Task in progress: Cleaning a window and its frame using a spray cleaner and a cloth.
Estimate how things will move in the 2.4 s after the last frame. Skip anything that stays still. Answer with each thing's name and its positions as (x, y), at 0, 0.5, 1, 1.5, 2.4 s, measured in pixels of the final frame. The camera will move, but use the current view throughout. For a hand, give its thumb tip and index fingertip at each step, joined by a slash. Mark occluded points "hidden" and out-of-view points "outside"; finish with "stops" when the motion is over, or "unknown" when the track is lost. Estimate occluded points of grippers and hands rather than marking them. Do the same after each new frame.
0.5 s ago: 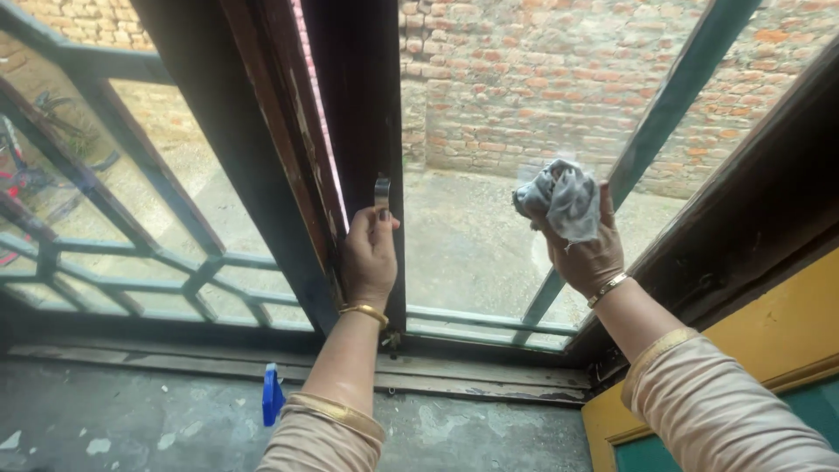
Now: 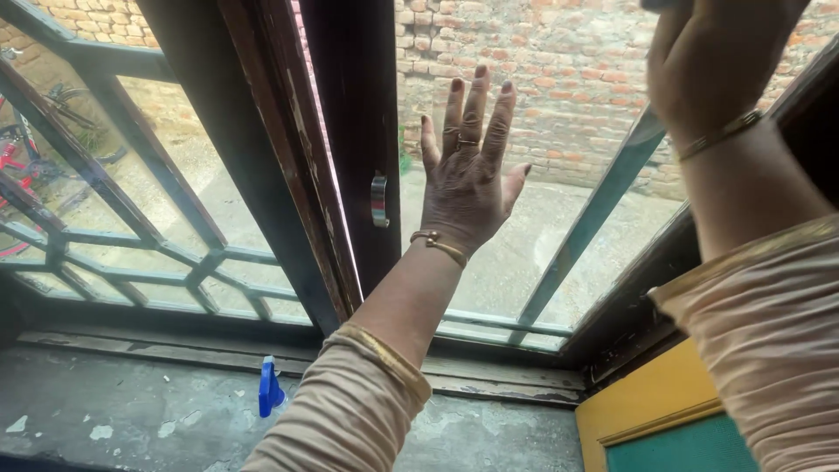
crumpled grey-white cloth: (579, 206) (598, 209) (702, 34) (632, 261) (547, 352)
left hand: (524, 166)/(505, 91) (535, 185)/(521, 93) (536, 184)/(526, 97) (548, 277)/(541, 217) (522, 357)/(526, 310)

